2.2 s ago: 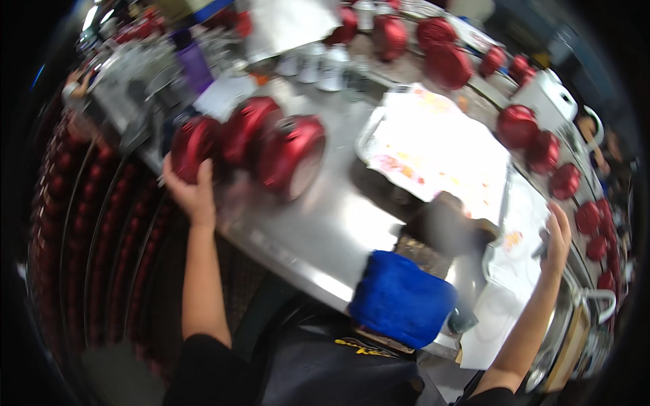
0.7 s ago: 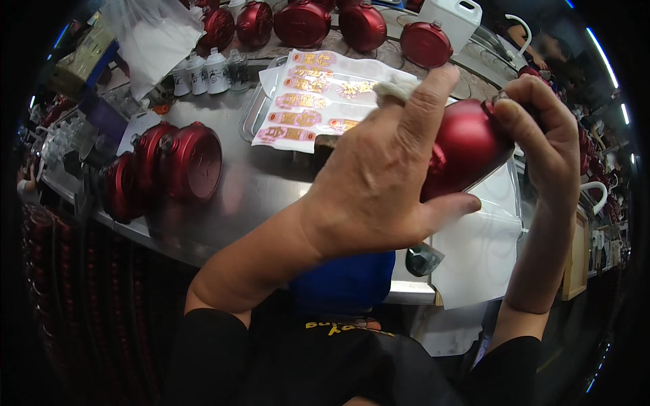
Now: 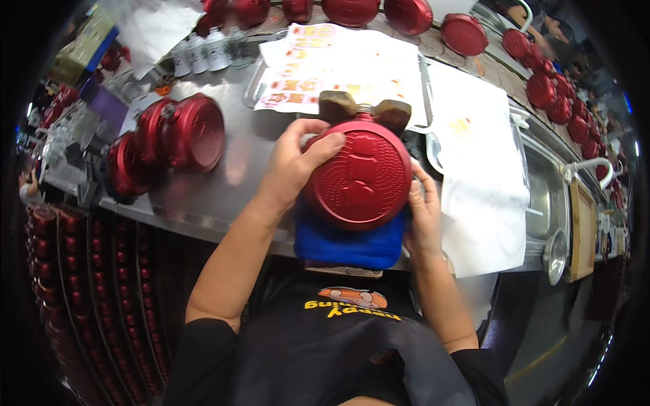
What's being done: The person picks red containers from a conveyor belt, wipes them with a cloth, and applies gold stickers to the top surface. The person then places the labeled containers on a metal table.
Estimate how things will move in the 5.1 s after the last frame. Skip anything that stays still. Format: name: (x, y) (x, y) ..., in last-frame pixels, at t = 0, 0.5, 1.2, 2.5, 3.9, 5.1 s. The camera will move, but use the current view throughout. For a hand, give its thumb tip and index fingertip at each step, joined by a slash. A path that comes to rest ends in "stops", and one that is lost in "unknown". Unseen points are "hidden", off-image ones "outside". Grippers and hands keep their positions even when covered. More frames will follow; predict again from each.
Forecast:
round red bottle: (356, 174) (348, 178) (337, 183) (365, 164) (358, 173) (355, 172)
gold character sticker: (459, 126) (459, 126) (509, 154) (498, 186) (453, 157) (357, 179)
left hand: (339, 141)/(330, 127) (334, 161)/(323, 133) (326, 161)/(314, 133) (476, 188)/(471, 182) (334, 165)/(318, 130) (353, 204)/(312, 133)
right hand: (412, 182)/(409, 164) (485, 143)/(471, 127) (517, 151)/(518, 162) (492, 191)/(501, 193) (496, 149)/(503, 150) (375, 148)/(383, 140)

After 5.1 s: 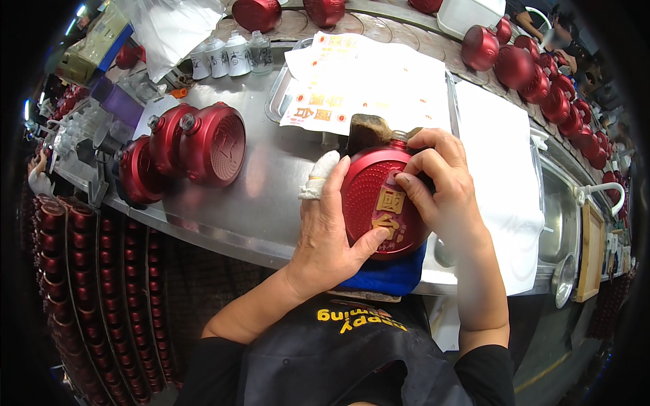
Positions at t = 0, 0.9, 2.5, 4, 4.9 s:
left hand: (379, 231)/(343, 159) (394, 180)/(368, 147) (392, 171)/(367, 148) (397, 181)/(371, 144) (397, 175)/(372, 146)
right hand: (406, 177)/(415, 171) (417, 186)/(430, 160) (441, 174)/(439, 164) (440, 222)/(413, 190) (441, 220)/(416, 188)

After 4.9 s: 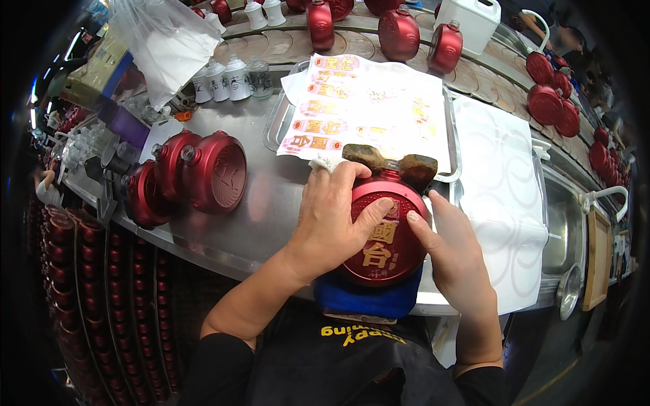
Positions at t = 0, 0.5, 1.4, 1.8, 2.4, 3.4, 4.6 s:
green scraper: hidden hidden hidden hidden hidden (452, 244) (408, 216)
left hand: (390, 204)/(365, 175) (389, 205)/(366, 174) (374, 197)/(359, 171) (373, 199)/(358, 172) (381, 203)/(361, 171) (373, 255)/(344, 181) (376, 319)/(390, 281)
right hand: (436, 245)/(409, 215) (433, 247)/(404, 219) (426, 239)/(394, 209) (430, 237)/(396, 208) (434, 235)/(399, 206) (446, 260)/(447, 233) (409, 226)/(416, 211)

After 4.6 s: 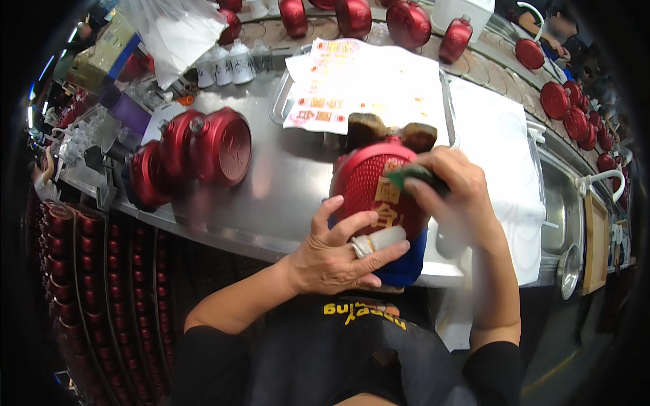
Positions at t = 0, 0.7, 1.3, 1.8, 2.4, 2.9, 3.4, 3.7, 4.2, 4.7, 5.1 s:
green scraper: (411, 179) (436, 238) (382, 193) (428, 245) (465, 220) (459, 194) hidden hidden hidden hidden hidden
white cover sheet: (498, 178) (498, 178) (498, 178) (498, 178) (498, 178) (498, 178) (498, 178) (499, 200) (502, 220) (517, 205) (508, 152)
left hand: (385, 285)/(396, 246) (387, 222)/(401, 176) (353, 259)/(356, 219) (387, 254)/(402, 220) (358, 200)/(337, 150) (377, 186)/(372, 157) (363, 173)/(357, 151) (399, 242)/(409, 211) (436, 245)/(449, 231) (490, 243)/(486, 239) (496, 191)/(495, 177)
right hand: (413, 188)/(419, 173) (443, 240)/(448, 231) (398, 209)/(392, 198) (434, 251)/(439, 238) (456, 223)/(456, 209) (465, 205)/(454, 177) (514, 208)/(511, 190) (505, 259)/(506, 249) (490, 293)/(501, 281) (514, 279)/(522, 271) (512, 288)/(521, 280)

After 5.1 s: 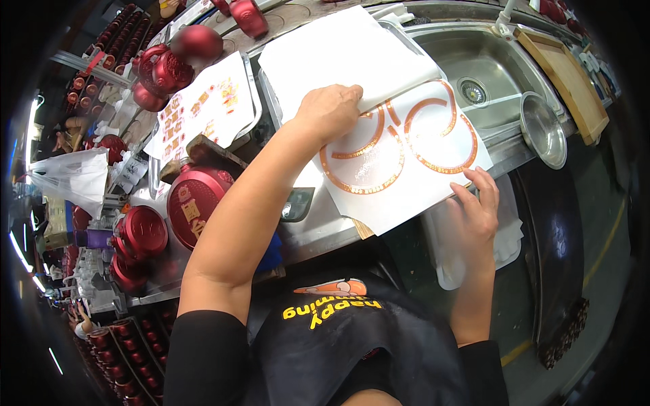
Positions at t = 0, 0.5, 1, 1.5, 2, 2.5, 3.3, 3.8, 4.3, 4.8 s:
round red bottle: hidden hidden hidden hidden hidden outside outside (79, 258) (113, 172) (124, 194)
green scraper: hidden hidden hidden hidden (494, 157) (485, 187) (449, 116) (365, 146) (295, 76) hidden
white cover sheet: (345, 63) (324, 44) outside (530, 228) (459, 246) stops
left hand: (356, 111)/(351, 97) (329, 78)/(324, 69) outside (521, 278)/(535, 260) (280, 239)/(284, 209) outside outside (59, 263)/(57, 243) (110, 176)/(100, 163) (122, 201)/(112, 183)
right hand: (454, 201)/(456, 186) (460, 200)/(461, 185) (450, 193)/(452, 175) (518, 258)/(521, 241) (506, 148)/(494, 119) (493, 173)/(490, 150) (455, 114)/(450, 76) (359, 120)/(340, 80) (292, 71)/(269, 48) (229, 32)/(242, 3)

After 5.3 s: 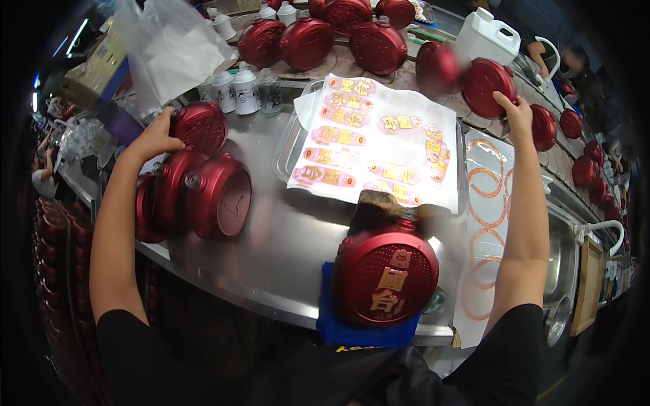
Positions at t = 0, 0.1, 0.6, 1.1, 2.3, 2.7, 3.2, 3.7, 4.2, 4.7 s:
round red bottle: (386, 277) (386, 277) (386, 277) (386, 277) (389, 274) (386, 273) (381, 275) (373, 275) (375, 276) (383, 273)
round red bottle: (200, 129) (202, 127) (213, 111) (207, 114) stops
round red bottle: (489, 87) (504, 88) (430, 73) (252, 94) (253, 120) stops
gold character sticker: (390, 286) (390, 286) (390, 286) hidden (389, 285) (388, 281) (383, 284) (374, 286) (376, 286) (388, 282)
orange arc sticker: (484, 155) (484, 155) (484, 155) (484, 155) (484, 155) (484, 155) (484, 155) (478, 150) (492, 139) (548, 223)
left hand: (181, 145)/(172, 108) (183, 139)/(175, 108) (202, 122)/(195, 92) (194, 130)/(188, 92) (367, 309)/(379, 267) (364, 318)/(355, 263) (329, 331)/(312, 252) (323, 325)/(305, 253) (331, 316)/(308, 250) (341, 305)/(327, 243)
right hand: (496, 93)/(501, 98) (517, 94)/(518, 94) (476, 104)/(468, 71) (263, 97)/(282, 88) (508, 221)/(500, 202) (499, 180)/(491, 172) (552, 204)/(547, 192) (487, 145)/(487, 130) (503, 132)/(505, 130) (567, 233)/(562, 240)

